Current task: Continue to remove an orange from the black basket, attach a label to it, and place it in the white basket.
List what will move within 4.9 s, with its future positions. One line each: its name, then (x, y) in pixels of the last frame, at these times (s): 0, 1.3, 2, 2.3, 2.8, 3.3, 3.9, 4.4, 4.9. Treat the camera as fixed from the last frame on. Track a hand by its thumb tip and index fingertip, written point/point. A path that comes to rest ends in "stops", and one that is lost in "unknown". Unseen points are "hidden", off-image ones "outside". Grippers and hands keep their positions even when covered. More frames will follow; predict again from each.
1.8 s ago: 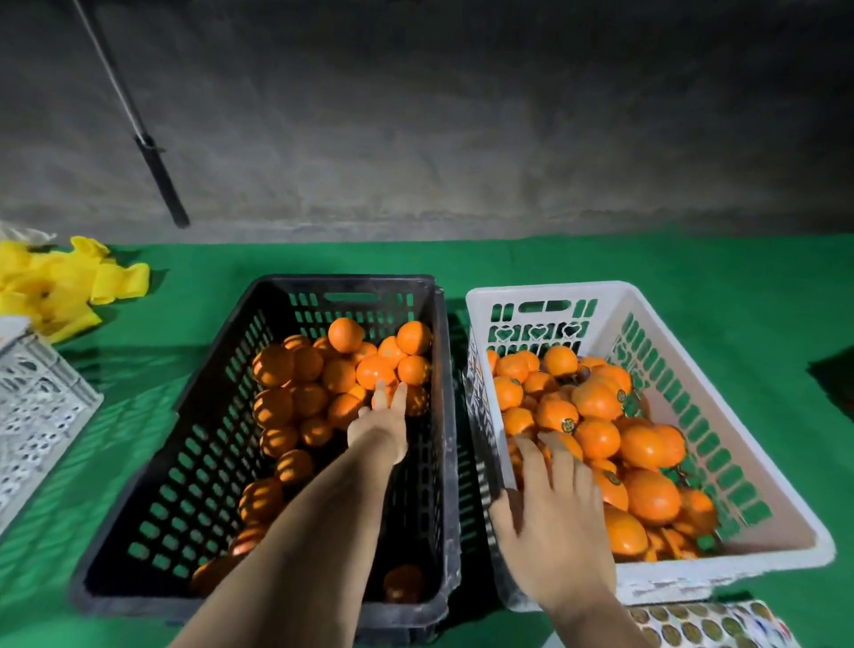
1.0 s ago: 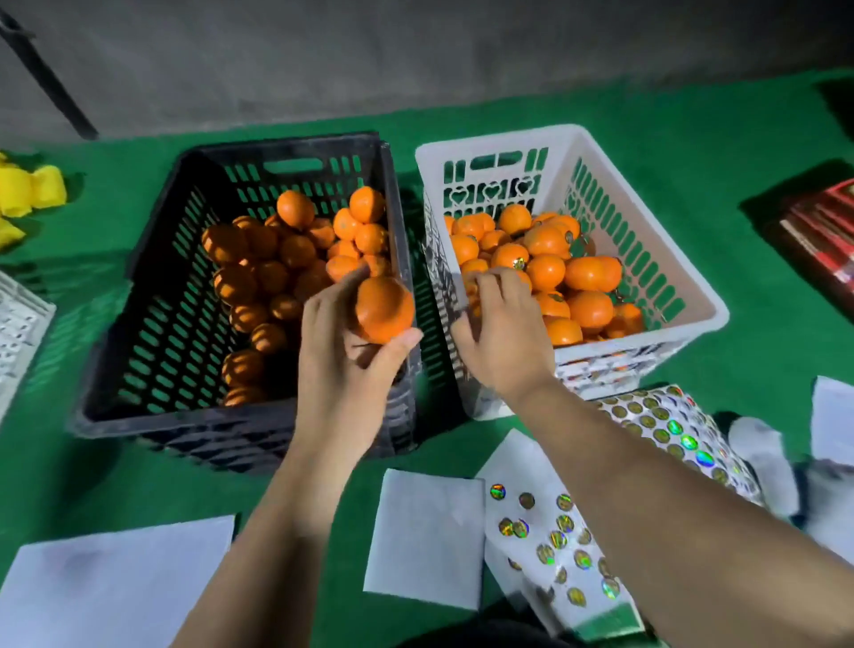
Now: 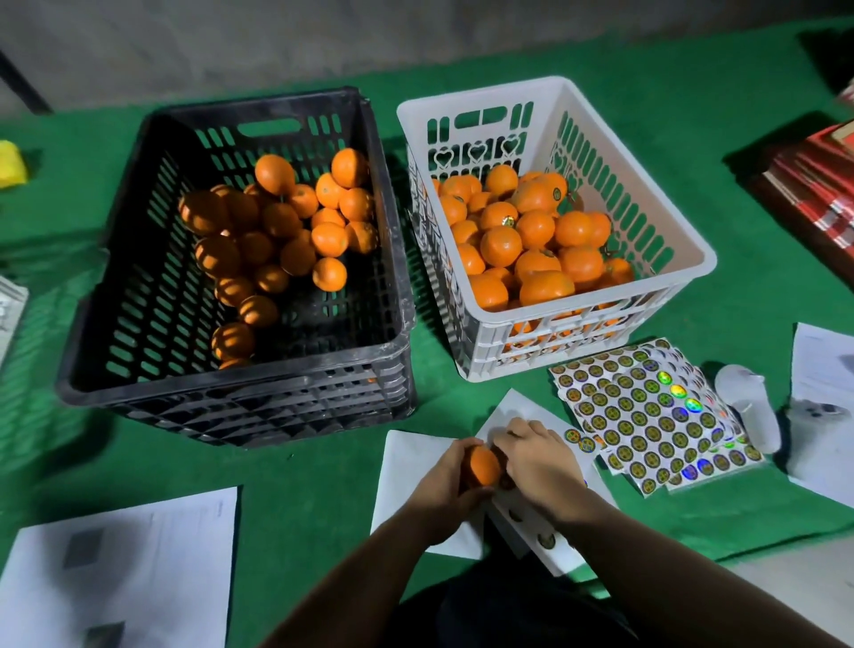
orange: (482, 466) (481, 426) (570, 229) (612, 236) stops
orange: (330, 274) (330, 274) (330, 274) (330, 274) (326, 266) (340, 265) (470, 464) (492, 495) (485, 465)
left hand: (492, 490)/(482, 446) (501, 465)/(490, 399) (360, 324)/(375, 306) (337, 306)/(342, 287) (342, 310)/(348, 258) (346, 285)/(343, 253) (490, 490)/(471, 427) (505, 526)/(499, 483) (504, 493)/(494, 444)
right hand: (509, 454)/(495, 434) (485, 430)/(469, 398) (543, 214)/(563, 201) (420, 264)/(431, 229) (435, 281)/(424, 227) (430, 284)/(429, 234) (529, 392)/(519, 368) (532, 471)/(523, 441) (519, 443)/(527, 453)

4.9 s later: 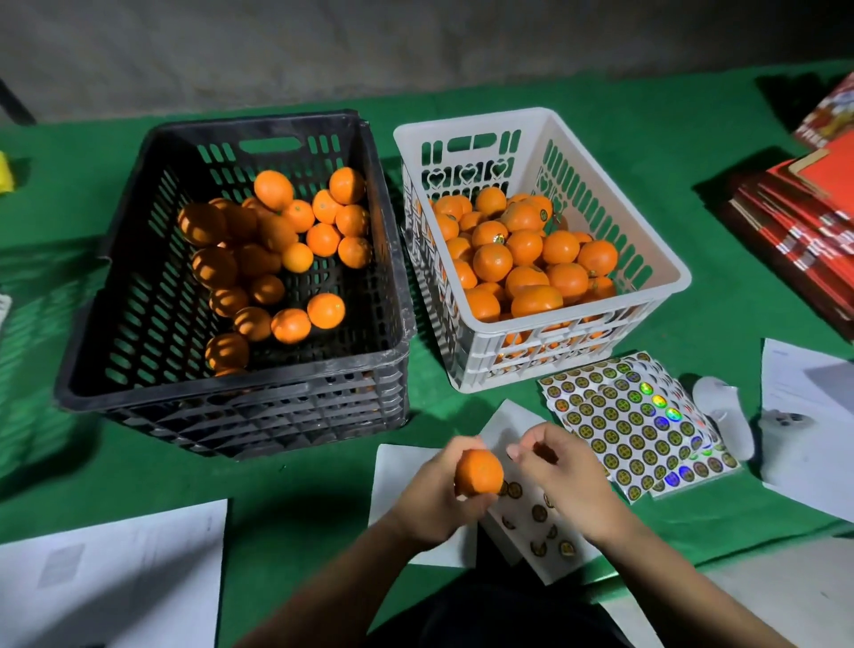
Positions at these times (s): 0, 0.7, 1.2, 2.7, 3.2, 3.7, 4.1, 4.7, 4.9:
orange: (479, 473) (490, 438) (498, 417) (585, 294) stops
orange: (326, 310) (326, 310) (326, 310) (331, 308) (332, 255) (464, 428) (486, 509) stops
round holographic sticker: (518, 452) (505, 431) hidden (585, 292) (585, 292) hidden hidden hidden hidden
left hand: (498, 499)/(488, 452) (518, 467)/(500, 402) (507, 453)/(506, 379) (329, 321)/(330, 281) (344, 275)/(324, 231) (496, 464)/(469, 384) (500, 548)/(486, 489) stops
right hand: (512, 450)/(520, 459) (499, 400)/(466, 403) (486, 393)/(473, 375) (419, 283)/(428, 216) (452, 284)/(435, 220) (437, 279)/(436, 242) (521, 471)/(505, 446) (516, 487)/(514, 481) (533, 471)/(533, 473)

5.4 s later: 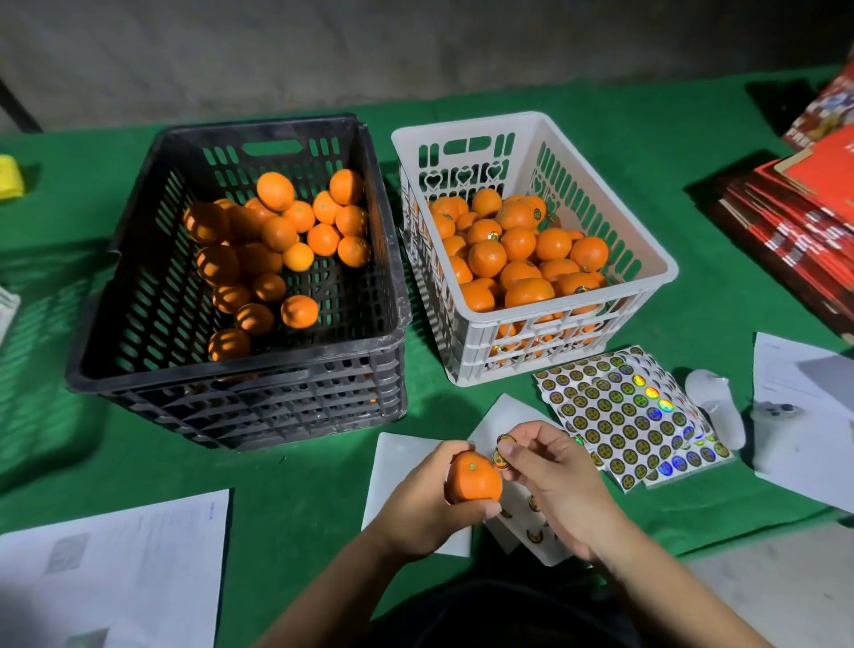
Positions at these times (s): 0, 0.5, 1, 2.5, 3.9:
orange: (474, 480) (458, 431) (437, 435) (547, 259) (545, 244)
orange: (299, 311) (299, 311) (299, 311) (299, 311) (322, 242)
round holographic sticker: (504, 448) (495, 429) (447, 438) hidden hidden
left hand: (502, 504)/(479, 449) (490, 451)/(466, 398) (449, 431)/(447, 401) (350, 301)/(369, 288) (341, 254)/(303, 218)
right hand: (503, 444)/(503, 448) (495, 435)/(497, 438) (536, 385)/(545, 381) (536, 246)/(582, 207) (444, 270)/(444, 269)

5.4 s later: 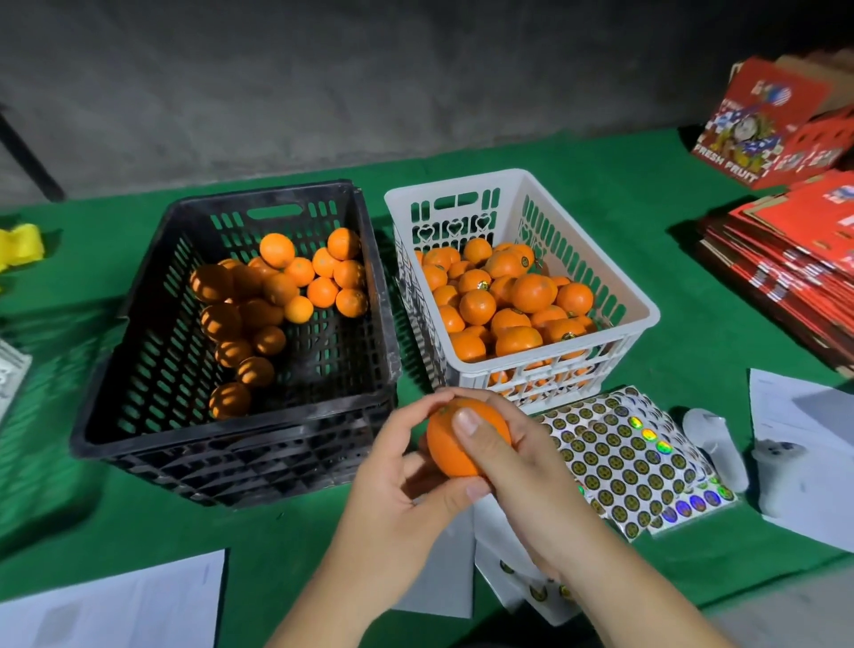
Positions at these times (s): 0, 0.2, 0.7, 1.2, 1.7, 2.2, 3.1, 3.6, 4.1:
orange: (467, 437) (466, 430) (486, 322) (452, 309) stops
orange: (348, 274) (348, 274) (348, 274) (348, 274) (347, 267) (346, 273) (495, 537) (488, 565) (486, 563)
partly used sticker sheet: (527, 568) (527, 568) (527, 568) (527, 568) (527, 568) (527, 568) (527, 568) (540, 547) (531, 539)
left hand: (483, 479)/(450, 397) (474, 470)/(445, 389) (383, 348)/(378, 344) (361, 325)/(364, 327) (349, 297)/(344, 261) (351, 283)/(342, 260) (511, 557)/(502, 511) (511, 590)/(489, 563) (506, 591)/(491, 547)
right hand: (456, 417)/(438, 396) (442, 418)/(433, 390) (464, 298)/(492, 275) (426, 319)/(437, 280) (431, 322)/(435, 281) (433, 320)/(439, 282) (544, 565)/(545, 527) (548, 516)/(556, 486) (551, 515)/(557, 495)

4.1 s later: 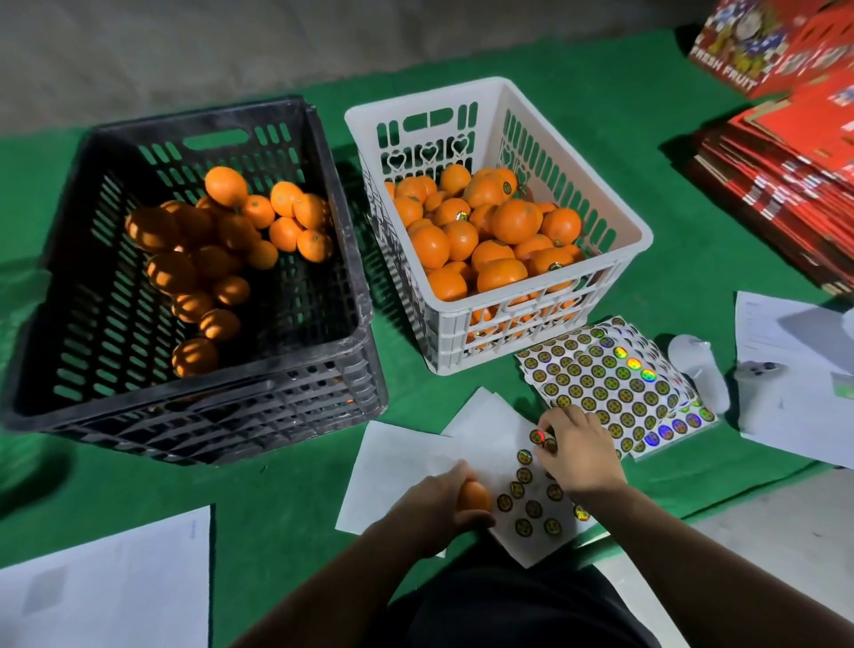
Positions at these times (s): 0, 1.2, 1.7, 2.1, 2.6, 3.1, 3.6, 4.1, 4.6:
orange: (474, 497) (460, 460) (463, 486) (446, 461) (438, 435) (467, 241) stops
orange: (311, 210) (311, 210) (311, 210) (311, 210) (311, 210) (311, 210) (311, 210) (309, 206) (290, 202)
round holographic sticker: (540, 437) (476, 436) (464, 457) (443, 451) hidden hidden hidden hidden hidden
partly used sticker sheet: (518, 477) (501, 448) stops
left hand: (494, 522)/(478, 482) (469, 447)/(468, 428) (459, 447)/(474, 441) (446, 439)/(457, 427) (418, 422)/(439, 398) (309, 307)/(315, 292) (320, 253)/(317, 233) (310, 212)/(303, 191) (314, 209)/(279, 186)
right hand: (536, 447)/(543, 428) (486, 442)/(486, 437) (478, 480)/(465, 462) (480, 445)/(471, 412) (437, 448)/(426, 405) (467, 229)/(505, 192) (413, 248)/(399, 215) (402, 253)/(389, 218) (409, 249)/(391, 220)

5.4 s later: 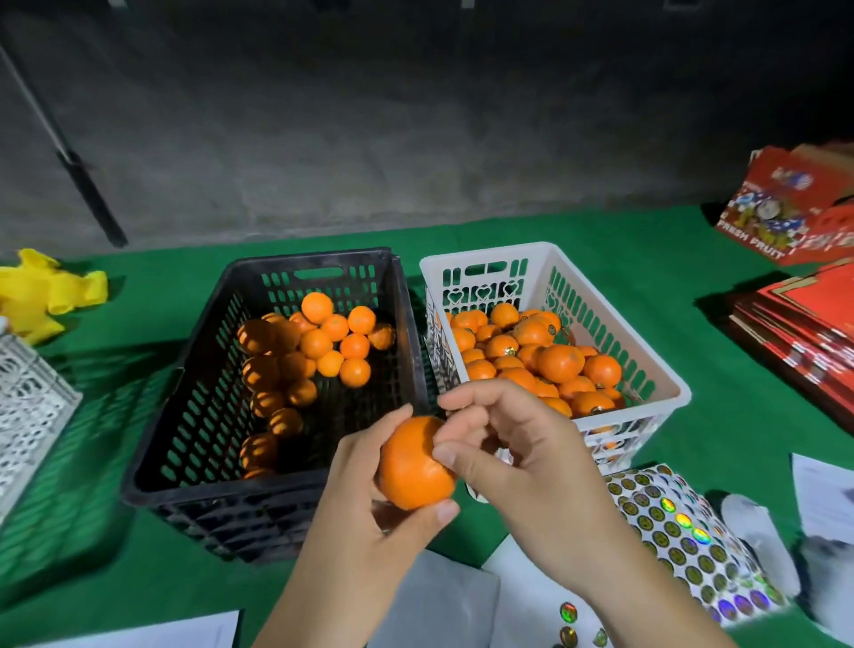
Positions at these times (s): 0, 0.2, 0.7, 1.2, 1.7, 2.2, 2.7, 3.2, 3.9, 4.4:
orange: (416, 462) (431, 481) (467, 466) (567, 363) (561, 374) stops
orange: (355, 373) (355, 373) (355, 373) (355, 373) (355, 373) (354, 371) (389, 319) (515, 606) (509, 621) (511, 616)
left hand: (457, 520)/(416, 416) (474, 537)/(428, 430) (492, 523)/(458, 422) (430, 432)/(416, 419) (388, 377)/(391, 368) (354, 402)/(366, 366) (404, 319)/(380, 303) outside/(506, 584) outside/(501, 598) outside/(510, 600)
right hand: (436, 451)/(437, 406) (447, 463)/(439, 409) (461, 459)/(447, 424) (560, 366)/(599, 345) (487, 392)/(484, 367) (496, 388)/(498, 348) (504, 387)/(509, 366) (556, 592)/(551, 561) (562, 607)/(566, 609) (517, 610)/(526, 574)

